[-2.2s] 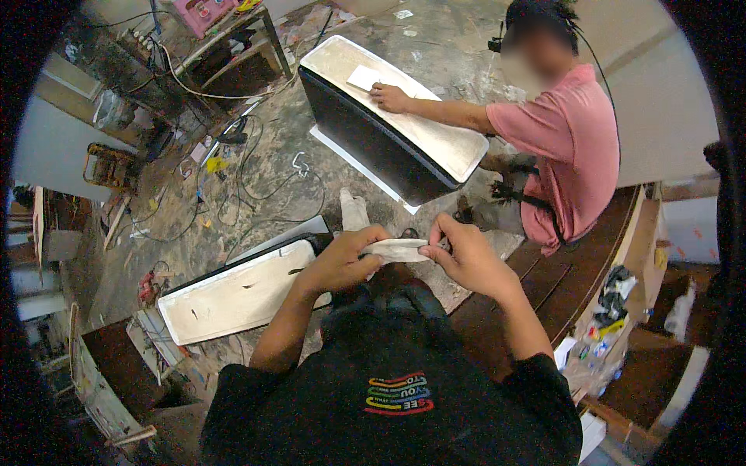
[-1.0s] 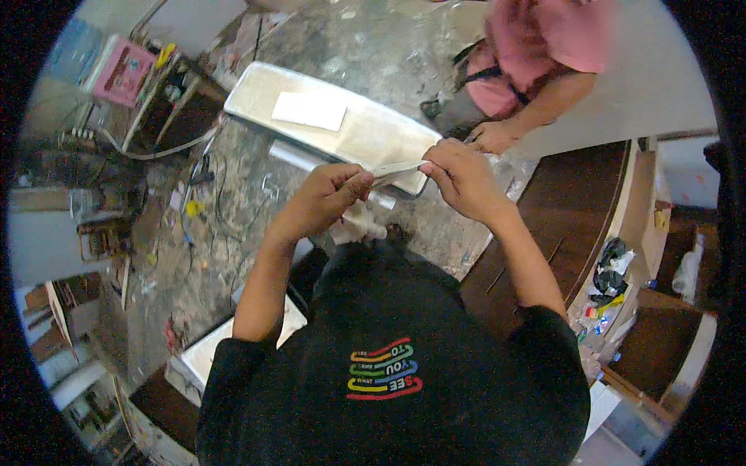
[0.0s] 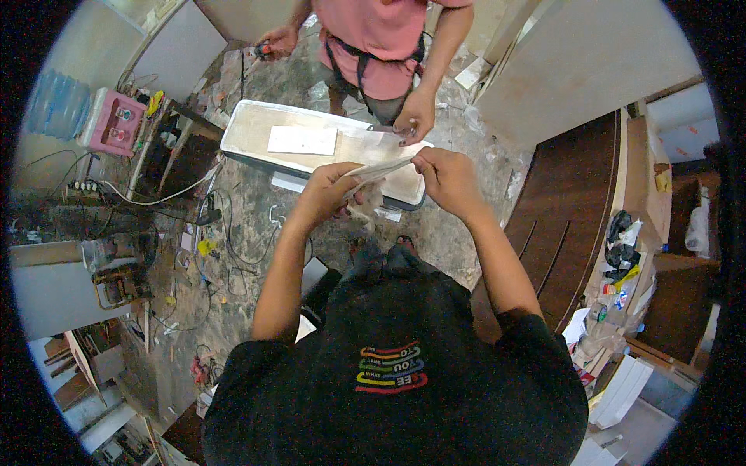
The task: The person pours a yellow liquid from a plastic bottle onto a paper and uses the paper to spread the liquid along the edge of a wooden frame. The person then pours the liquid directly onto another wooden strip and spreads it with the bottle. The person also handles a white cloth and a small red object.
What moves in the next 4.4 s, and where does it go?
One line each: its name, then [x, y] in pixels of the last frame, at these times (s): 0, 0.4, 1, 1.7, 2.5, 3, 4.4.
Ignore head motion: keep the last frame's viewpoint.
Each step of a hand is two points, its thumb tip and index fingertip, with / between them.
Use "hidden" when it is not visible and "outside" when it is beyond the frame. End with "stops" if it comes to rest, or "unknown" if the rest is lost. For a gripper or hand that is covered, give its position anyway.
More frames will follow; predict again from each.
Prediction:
large stained white cloth: [368, 189] [371, 200] [364, 212] [361, 208] [354, 214] [354, 214] [343, 206]
left hand: [362, 179]/[366, 191] [374, 182]/[372, 199] [361, 170]/[352, 197] [351, 177]/[333, 202] [346, 181]/[332, 207] [349, 182]/[336, 208] [334, 165]/[326, 181]
right hand: [415, 161]/[422, 168] [404, 168]/[410, 171] [402, 173]/[405, 172] [392, 186]/[394, 185] [386, 189]/[390, 187] [389, 186]/[394, 185] [382, 173]/[385, 173]

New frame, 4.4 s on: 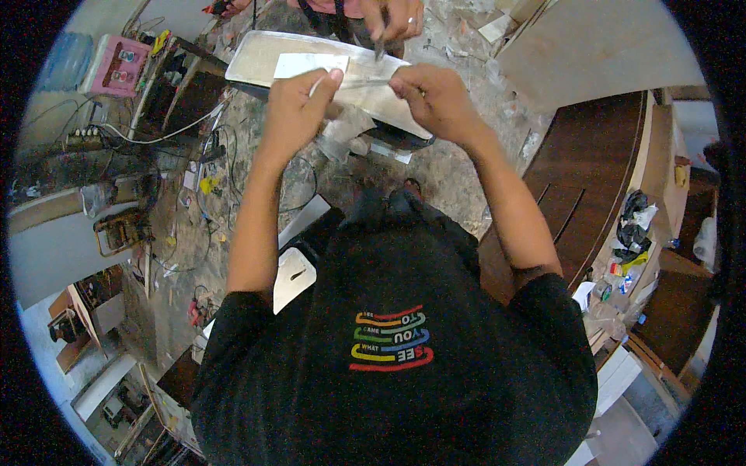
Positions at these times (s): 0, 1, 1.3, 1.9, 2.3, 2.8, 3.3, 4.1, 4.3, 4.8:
large stained white cloth: [347, 119] [364, 108] [373, 106] [369, 110] [368, 119] [388, 117] [411, 112] [376, 131] [353, 142] [340, 308]
small white cloth scrap: hidden hidden hidden hidden hidden hidden hidden [483, 65] [508, 64] [358, 259]
left hand: [340, 71]/[331, 92] [360, 50]/[353, 83] [365, 46]/[357, 79] [359, 43]/[358, 75] [372, 49]/[368, 82] [402, 61]/[394, 92] [416, 62]/[411, 88] [310, 81]/[315, 92] [276, 127]/[289, 146] [365, 293]/[319, 281]
right hand: [394, 85]/[397, 88] [422, 69]/[432, 92] [427, 62]/[437, 87] [418, 66]/[422, 81] [431, 96]/[427, 75] [450, 94]/[441, 66] [457, 87]/[450, 60] [495, 80]/[489, 71] [513, 72]/[509, 84] [373, 252]/[397, 265]

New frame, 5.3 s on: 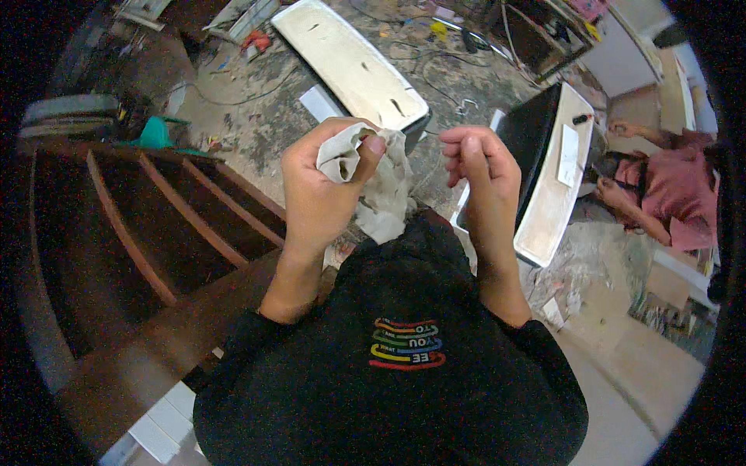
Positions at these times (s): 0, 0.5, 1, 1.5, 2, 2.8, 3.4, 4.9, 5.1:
large stained white cloth: [371, 175] [248, 149] [147, 122] [101, 117] [111, 68] [96, 67] [70, 57] hidden outside
small white cloth scrap: [465, 153] [265, 101] [146, 89] [102, 94] [114, 49] [97, 54] [81, 47] hidden hidden
left hand: [383, 144]/[378, 136] [239, 109]/[237, 109] [134, 103]/[138, 101] [96, 103]/[100, 108] [110, 58]/[104, 62] [95, 60]/[94, 62] [61, 59]/[63, 56] unknown
right hand: [451, 136]/[438, 139] [273, 85]/[266, 83] [149, 78]/[151, 68] [103, 84]/[104, 80] [117, 41]/[117, 40] [95, 50]/[96, 49] [82, 43]/[83, 42] unknown

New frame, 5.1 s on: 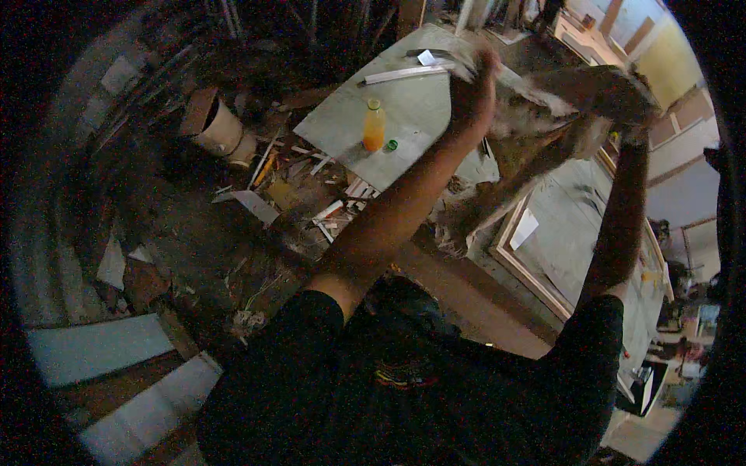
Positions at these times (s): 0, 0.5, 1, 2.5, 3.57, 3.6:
large stained white cloth: [536, 128] [457, 170] stops
small white cloth scrap: hidden [458, 120] [368, 111] [368, 113] [366, 119] [367, 121]
green bottle cap: [392, 146] [392, 146] [392, 146] [386, 145] [360, 85] [363, 86]
left hand: [492, 63]/[490, 70] [430, 133]/[422, 121] [363, 106]/[362, 115] [372, 118]/[373, 109] [372, 125]/[373, 113] [372, 127]/[373, 116]
right hand: [598, 94]/[603, 83] [455, 124]/[461, 115] [377, 109]/[390, 110] [385, 152]/[388, 138] [349, 91]/[365, 81] [352, 94]/[367, 82]

